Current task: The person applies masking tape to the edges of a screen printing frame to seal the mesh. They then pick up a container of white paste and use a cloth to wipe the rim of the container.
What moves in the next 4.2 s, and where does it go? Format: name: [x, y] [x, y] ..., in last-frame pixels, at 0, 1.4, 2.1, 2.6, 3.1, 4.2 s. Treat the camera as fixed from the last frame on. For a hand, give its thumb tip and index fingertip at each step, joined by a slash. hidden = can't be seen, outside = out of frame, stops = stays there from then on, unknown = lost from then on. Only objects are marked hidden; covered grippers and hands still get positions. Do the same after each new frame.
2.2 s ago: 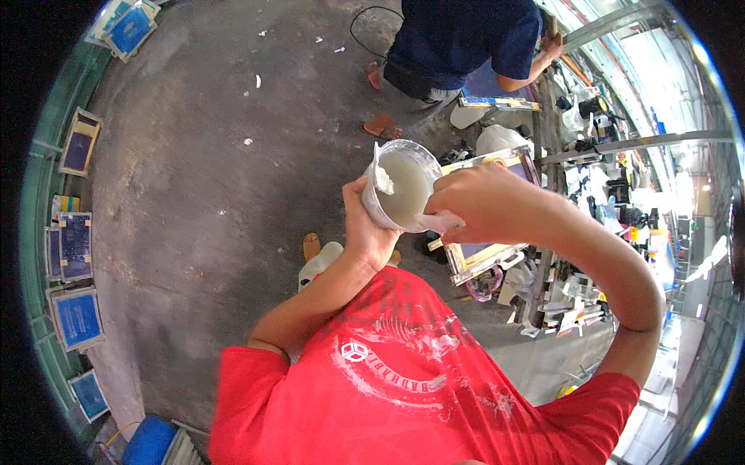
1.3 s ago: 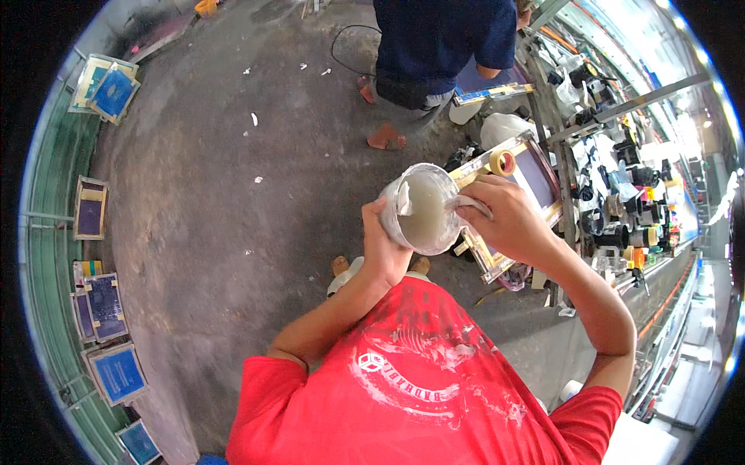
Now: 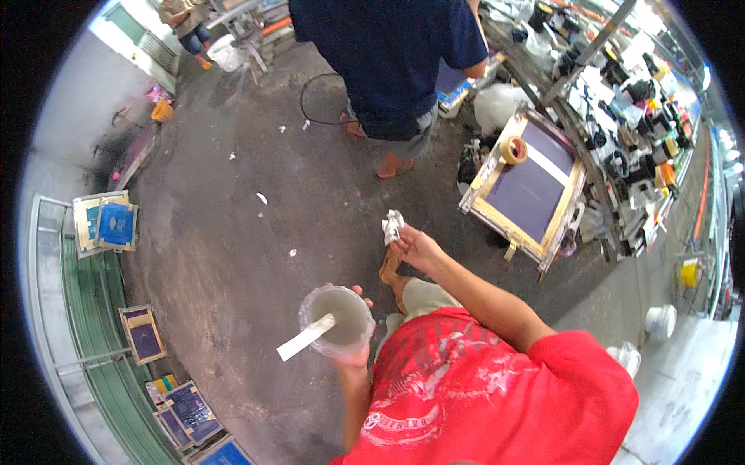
clear plastic cup of paste: [335, 321] [305, 227] [355, 276] [467, 278] [516, 232] [542, 232]
flat white stirring stick: [306, 337] [270, 212] [335, 254] [466, 257] [520, 218] [548, 217]
left hand: [308, 326]/[328, 291] [291, 211]/[334, 212] [339, 244]/[368, 253] [451, 252]/[473, 264] [504, 215]/[514, 226] [483, 204]/[475, 210]
right hand: [400, 226]/[395, 224] [449, 269]/[442, 283] [427, 351]/[439, 352] [481, 342]/[484, 340] [473, 389]/[471, 387] [668, 118]/[664, 110]

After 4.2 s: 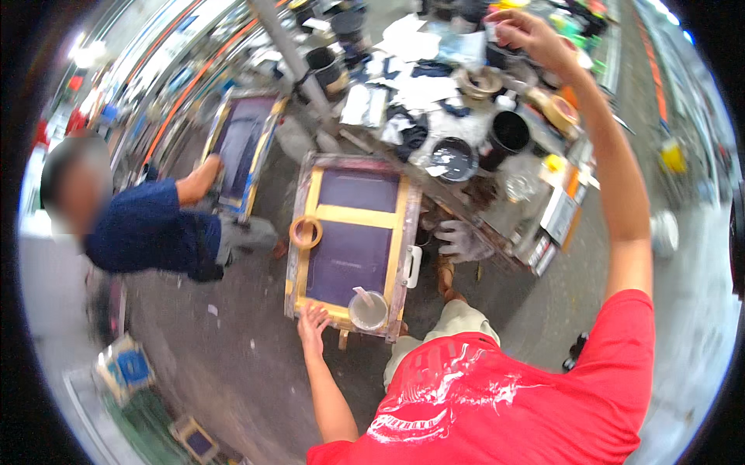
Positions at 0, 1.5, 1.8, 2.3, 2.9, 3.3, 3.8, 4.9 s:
flat white stirring stick: [363, 296] [363, 296] [363, 296] [365, 299] [361, 304] [367, 311] [382, 324] [361, 325]
white wiping cloth: hidden hidden hidden [433, 347] [408, 359] [415, 361] [425, 366] [381, 331]
left hand: [301, 307]/[312, 302] [364, 382]/[363, 381] [330, 329]/[326, 326] [357, 293]/[358, 285] [340, 306]/[337, 300] [352, 323]/[351, 317] [385, 334]/[390, 333] [361, 348]/[364, 344]

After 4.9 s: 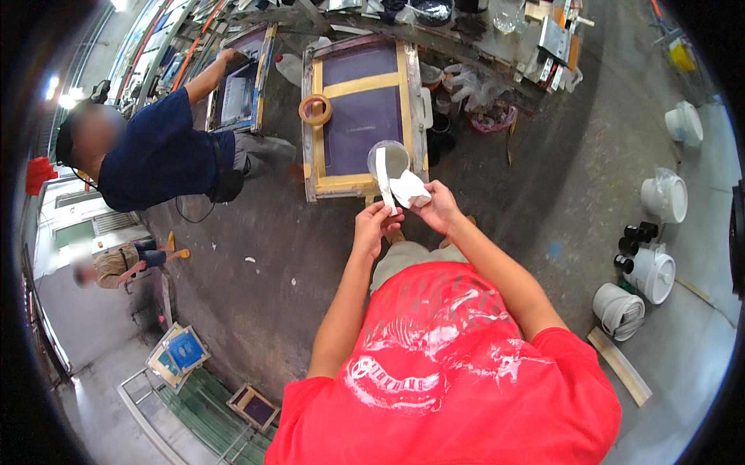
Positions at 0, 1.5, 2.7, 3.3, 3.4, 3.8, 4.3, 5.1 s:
flat white stirring stick: [384, 180] [383, 178] [368, 180] [366, 194] [364, 197] [358, 196] [372, 160] [355, 159]
white wiping cloth: [409, 188] [384, 179] [382, 167] [385, 161] [383, 162] [391, 146] [389, 150] [276, 154]
left hand: [388, 208]/[392, 206] [387, 198]/[393, 211] [374, 199]/[379, 211] [370, 212]/[378, 224] [368, 217]/[376, 228] [360, 218]/[367, 228] [371, 152]/[361, 163] [261, 254]/[258, 249]
right hand: [425, 185]/[411, 183] [391, 170]/[390, 173] [389, 163]/[388, 165] [388, 158]/[387, 163] [386, 160]/[386, 164] [393, 150]/[399, 151] [395, 160]/[389, 152] [277, 158]/[283, 151]

